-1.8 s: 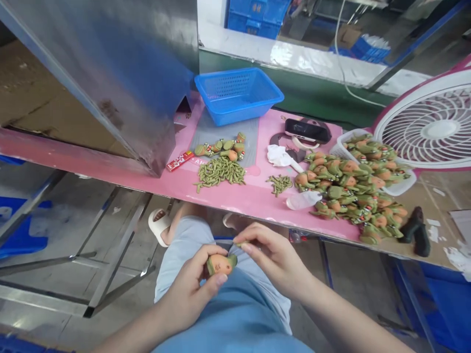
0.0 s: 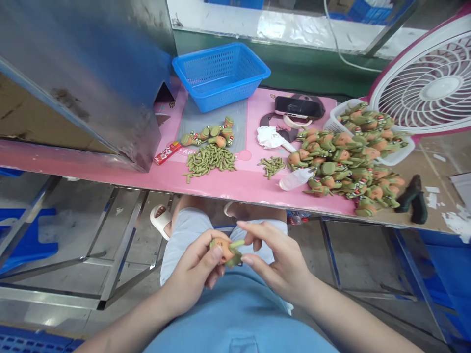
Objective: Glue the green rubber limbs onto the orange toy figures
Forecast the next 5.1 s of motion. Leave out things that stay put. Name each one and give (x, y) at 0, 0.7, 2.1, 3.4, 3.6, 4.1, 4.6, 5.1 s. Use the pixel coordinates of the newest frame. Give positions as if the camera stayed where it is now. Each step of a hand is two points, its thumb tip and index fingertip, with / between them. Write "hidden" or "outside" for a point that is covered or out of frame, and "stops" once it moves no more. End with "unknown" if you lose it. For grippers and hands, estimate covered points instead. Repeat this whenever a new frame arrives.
orange and green toy figure: (224, 252) (234, 255) (248, 262) (232, 234) (244, 240) (234, 261) stops
long green rubber limb: (237, 244) (247, 271) (258, 285) (240, 221) (254, 230) (246, 263) stops
left hand: (226, 243)/(230, 248) (248, 289)/(235, 253) (263, 290)/(257, 267) (228, 227)/(234, 227) (235, 236)/(242, 234) (236, 234)/(238, 258) (232, 229)/(237, 256) (234, 230)/(237, 259)
right hand: (245, 254)/(237, 227) (247, 243)/(238, 239) (257, 275)/(248, 243) (265, 219)/(264, 219) (289, 211)/(281, 214) (251, 256)/(275, 278) (245, 258)/(260, 284) (245, 261)/(260, 286)

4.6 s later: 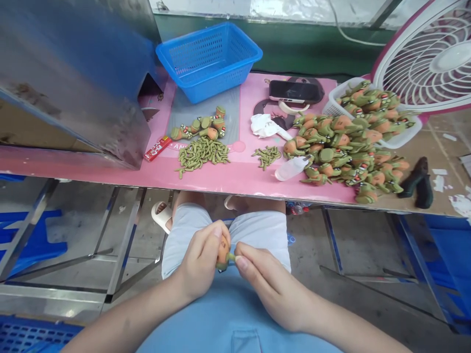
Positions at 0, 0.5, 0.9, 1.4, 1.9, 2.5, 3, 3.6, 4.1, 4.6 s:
orange and green toy figure: (223, 253) (224, 254) (225, 256) (224, 259) (225, 244) (223, 236) (218, 240) (219, 242) stops
long green rubber limb: (233, 258) (233, 259) (234, 263) (233, 268) (239, 243) (230, 221) (226, 226) (229, 229) stops
clear plastic glue bottle: (291, 169) (291, 169) (291, 169) (291, 169) (291, 169) (291, 207) (323, 243) (298, 306) (295, 299) (294, 298)
left hand: (221, 224)/(227, 251) (222, 225)/(226, 254) (224, 227)/(229, 256) (228, 231)/(228, 261) (226, 221)/(230, 241) (218, 219)/(225, 228) (213, 220)/(220, 231) (214, 224)/(222, 232) stops
right hand: (233, 253)/(250, 278) (233, 256)/(249, 280) (234, 261)/(248, 282) (235, 267)/(250, 288) (289, 175)/(303, 168) (288, 212)/(296, 199) (315, 249)/(305, 217) (296, 324)/(279, 264) (300, 313)/(281, 269) (296, 304)/(277, 267)

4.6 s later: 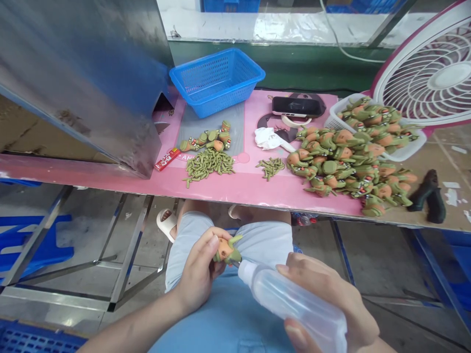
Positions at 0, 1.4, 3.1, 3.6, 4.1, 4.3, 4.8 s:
orange and green toy figure: (227, 251) (227, 250) hidden hidden (210, 241) (218, 233) (228, 243)
long green rubber limb: (237, 238) (236, 239) hidden hidden (218, 228) (225, 220) hidden
small green rubber limb: hidden hidden hidden hidden hidden (242, 167) (226, 224)
right hand: (299, 313)/(281, 276) (301, 310)/(289, 277) (255, 145)/(260, 137) (249, 163)/(252, 163) (248, 164)/(250, 165) (245, 172)/(243, 171) (234, 223)/(226, 229)

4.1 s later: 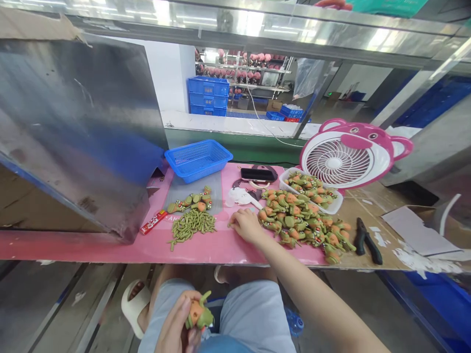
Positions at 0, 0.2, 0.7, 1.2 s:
orange and green toy figure: (198, 314) (205, 302) (215, 312) (218, 311)
long green rubber limb: (205, 296) (212, 285) hidden hidden
small green rubber limb: hidden (225, 227) (213, 290) (217, 295)
left hand: (195, 290)/(203, 301) (201, 283)/(208, 293) (214, 274)/(216, 301) (221, 275)/(221, 300)
right hand: (230, 223)/(232, 223) (227, 231)/(226, 231) (220, 288)/(213, 296) (220, 293)/(220, 302)

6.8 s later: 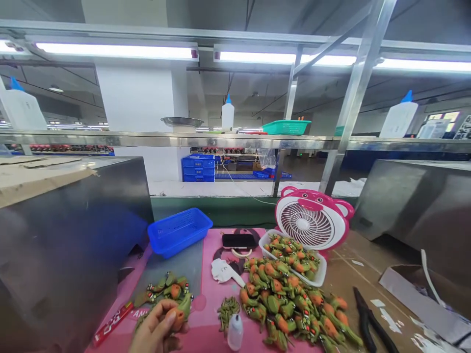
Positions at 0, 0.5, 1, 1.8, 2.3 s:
clear plastic glue bottle: (235, 332) (235, 332) (235, 332) outside hidden

